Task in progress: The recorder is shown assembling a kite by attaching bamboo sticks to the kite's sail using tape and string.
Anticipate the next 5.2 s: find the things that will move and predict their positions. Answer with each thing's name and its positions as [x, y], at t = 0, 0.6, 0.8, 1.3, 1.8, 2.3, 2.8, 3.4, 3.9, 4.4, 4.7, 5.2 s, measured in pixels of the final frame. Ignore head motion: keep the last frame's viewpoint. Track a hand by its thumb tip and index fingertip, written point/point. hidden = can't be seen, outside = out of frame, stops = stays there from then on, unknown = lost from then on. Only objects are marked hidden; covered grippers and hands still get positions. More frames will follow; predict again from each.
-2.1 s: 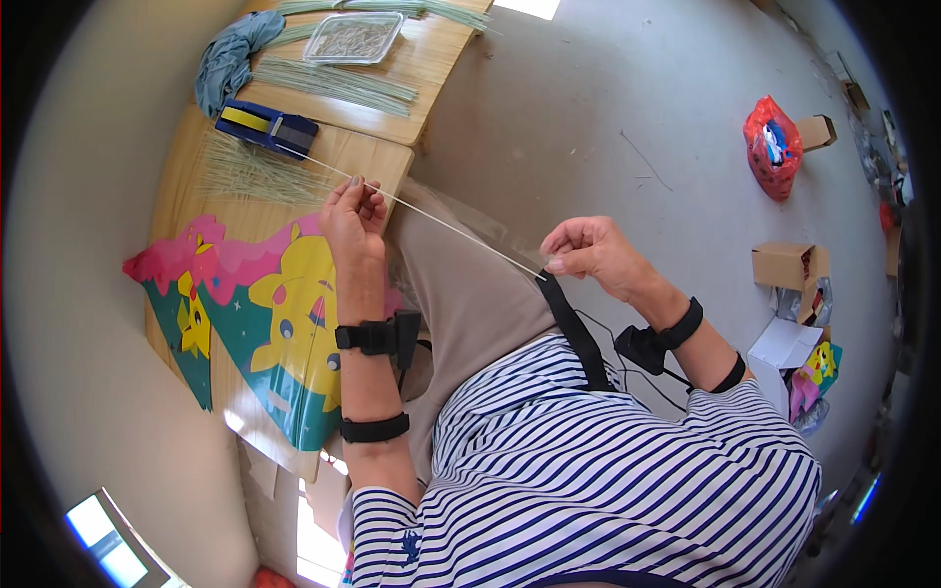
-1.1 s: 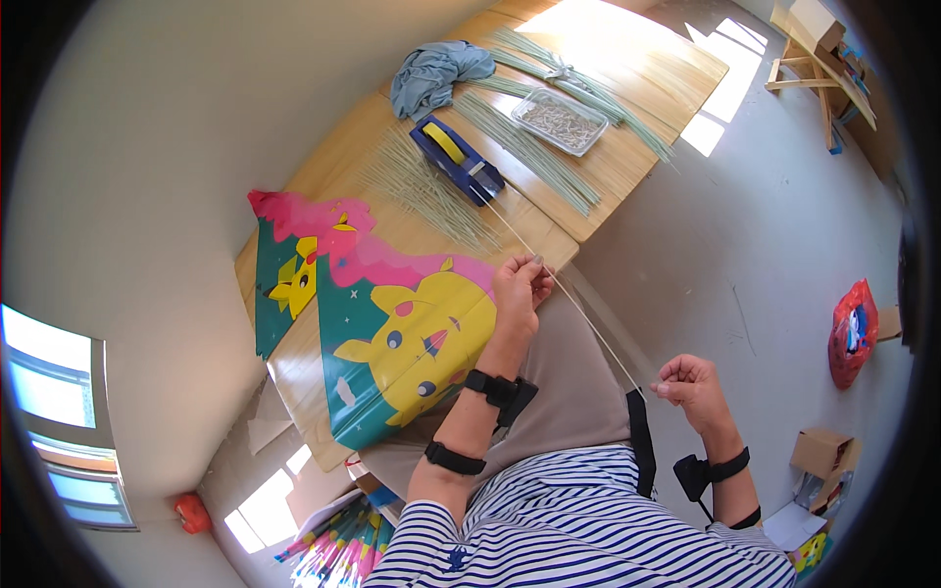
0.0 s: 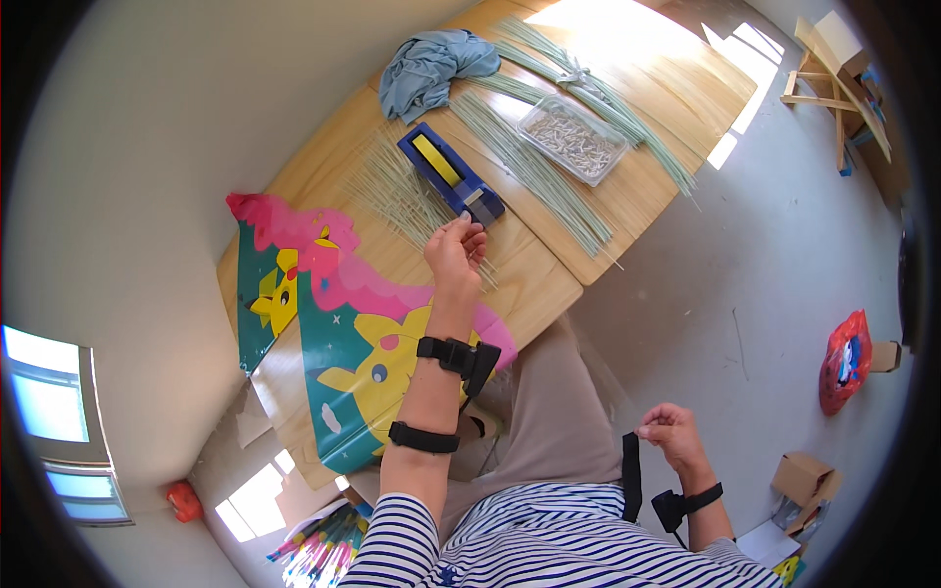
strip of clear tape: [570, 329] [572, 331] [584, 346] [401, 393] [348, 468] [350, 440] [365, 417] [373, 412] [374, 412] [374, 413] [376, 412] [368, 419]
left hand: [462, 213]/[462, 218] [480, 210]/[480, 212] [494, 215]/[491, 216] [226, 385]/[219, 369] [268, 509]/[264, 508] [290, 486]/[286, 487] [303, 461]/[295, 458] [315, 455]/[307, 451] [315, 454]/[307, 450] [316, 457]/[308, 452] [316, 454]/[309, 449] [286, 470]/[278, 466]
right hand: [642, 431]/[646, 422] [642, 430]/[645, 422] [651, 432]/[654, 424] [612, 380]/[613, 375] [498, 385]/[486, 377] [463, 347]/[460, 344] [464, 327]/[459, 323] [462, 327]/[458, 322] [464, 328]/[459, 322] [465, 329]/[461, 326] [462, 333]/[458, 327] [459, 335]/[456, 332]

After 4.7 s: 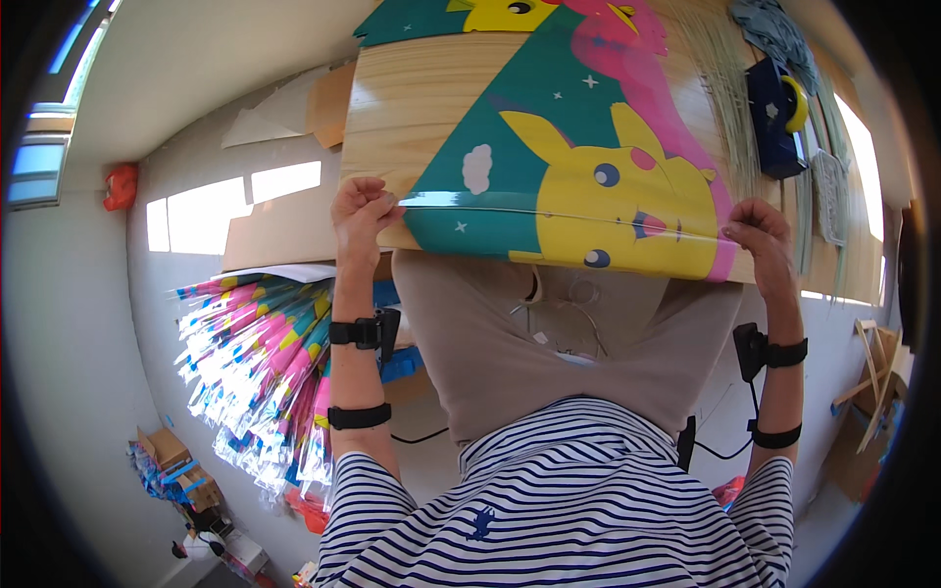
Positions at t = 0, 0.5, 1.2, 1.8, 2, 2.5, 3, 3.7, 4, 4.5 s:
strip of clear tape: [570, 209] [559, 210] stops
left hand: [387, 197]/[378, 185] [335, 194]/[325, 182] [336, 194]/[326, 182] [337, 193]/[327, 181] [336, 193]/[326, 182] [336, 193]/[326, 182] [341, 199]/[330, 182] [344, 214]/[341, 208] [354, 206]/[349, 199] [374, 205]/[370, 202]
right hand: [730, 226]/[731, 219] [707, 220]/[706, 215] [697, 222]/[697, 218] [697, 223]/[696, 218] [697, 222]/[696, 218] [696, 223]/[697, 217] [704, 223]/[703, 217] [757, 231]/[758, 228] [736, 235]/[736, 231] [699, 226]/[700, 222]

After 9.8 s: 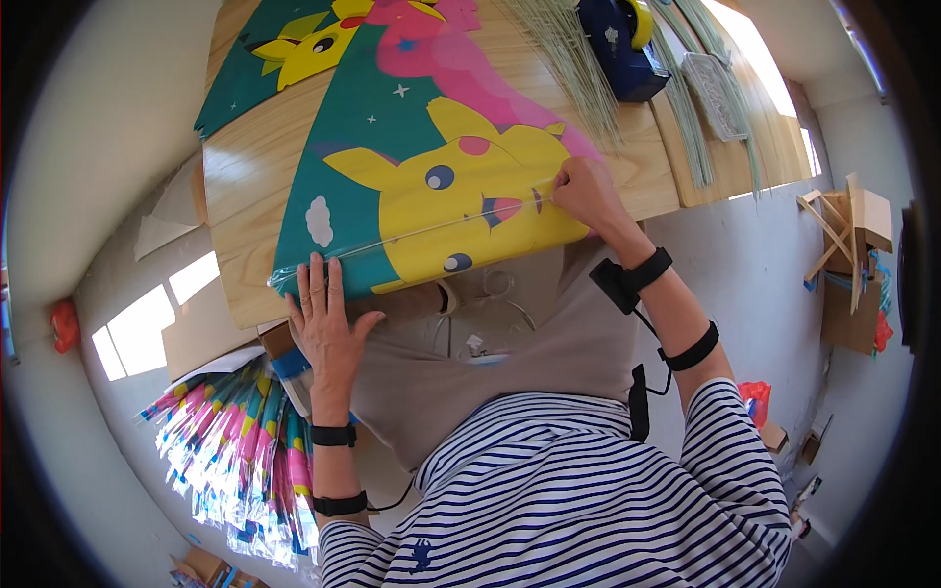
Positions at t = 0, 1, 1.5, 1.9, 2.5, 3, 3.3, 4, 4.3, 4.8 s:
strip of clear tape: [418, 231] [419, 232] [419, 232] [419, 232] [426, 226] [431, 221] [435, 218] [417, 242] stops
teal and pink Pikachu kite sail: [429, 162] [429, 162] [429, 162] [429, 162] [421, 167] [404, 168] [418, 168] [420, 170] stops
left hand: [375, 314]/[332, 260] [376, 313]/[337, 259] [377, 315]/[339, 260] [354, 310]/[313, 269] [297, 291]/[299, 297] [287, 294]/[287, 292] [267, 288]/[270, 286] [280, 286]/[278, 292] [271, 288]/[270, 289] [271, 280]/[270, 278]
right hand: [559, 186]/[563, 184] [460, 258]/[459, 200] [442, 298]/[430, 228] [524, 233]/[523, 187] [293, 252]/[281, 251] [290, 255]/[286, 260] [285, 253]/[279, 251] [309, 275]/[307, 270] stops

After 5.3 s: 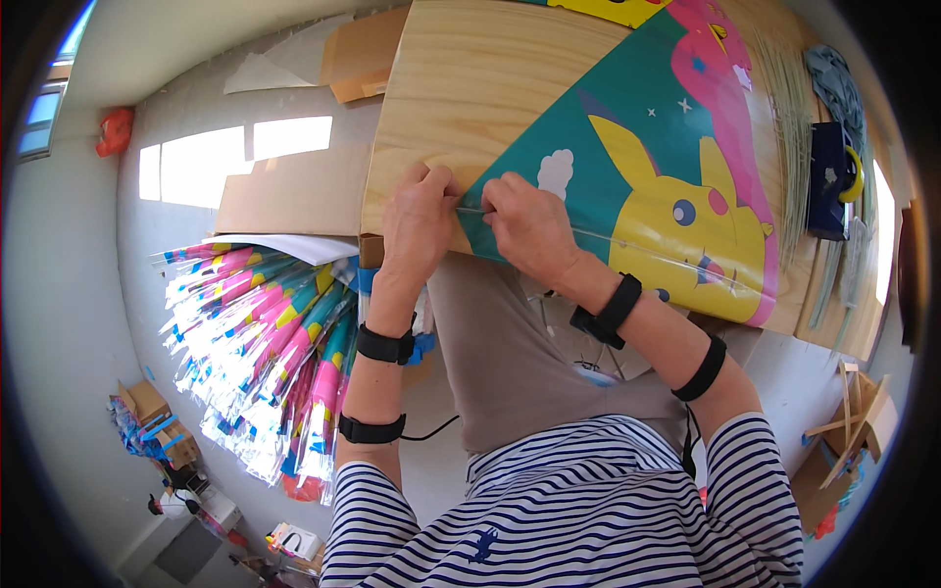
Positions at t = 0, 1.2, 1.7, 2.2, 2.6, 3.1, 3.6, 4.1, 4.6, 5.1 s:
left hand: [445, 195]/[444, 191] [462, 199]/[467, 185] [426, 209]/[424, 198] [454, 202]/[455, 194] [452, 197]/[452, 198] [452, 197]/[451, 198] [449, 196]/[448, 198] [448, 203]/[451, 199] [450, 199]/[451, 198] [450, 195]/[449, 193]
right hand: [492, 214]/[495, 207] [492, 211]/[486, 190] [492, 214]/[489, 190] [470, 215]/[490, 204] [483, 198]/[487, 200] [496, 200]/[502, 205] [508, 205]/[513, 210] [500, 203]/[509, 208] [494, 204]/[502, 212] [492, 213]/[488, 209]

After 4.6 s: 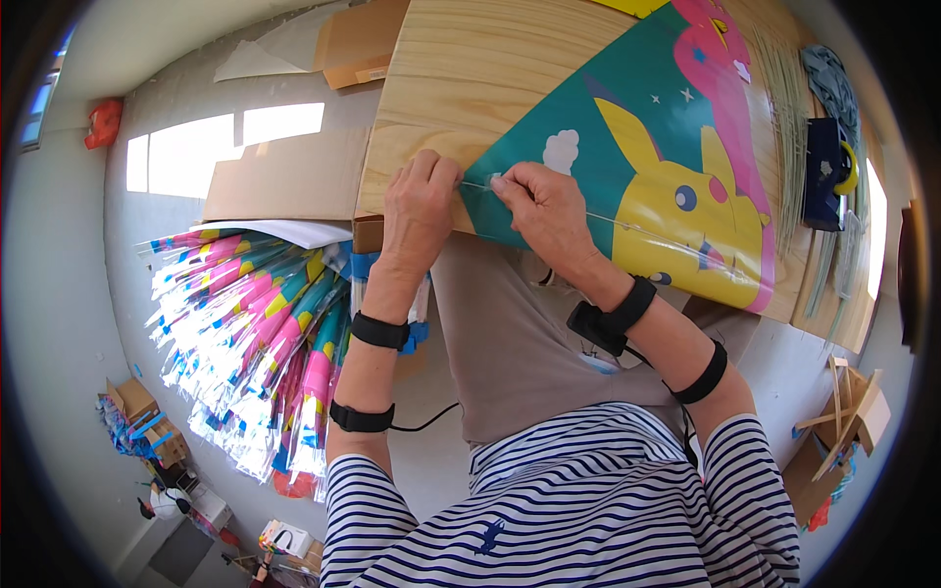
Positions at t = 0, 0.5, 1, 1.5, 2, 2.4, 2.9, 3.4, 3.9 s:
left hand: [452, 178]/[453, 178] [451, 174]/[451, 172] [449, 175]/[449, 171] [456, 173]/[445, 174] [448, 168]/[439, 172] [462, 213]/[470, 186] [484, 237]/[489, 198] [478, 227]/[486, 192] [460, 218]/[461, 179]
right hand: [497, 183]/[505, 193] [495, 193]/[491, 189] [494, 200]/[487, 188] [492, 198]/[485, 193] [494, 202]/[486, 188] [489, 208]/[482, 180] [504, 200]/[500, 176] stops

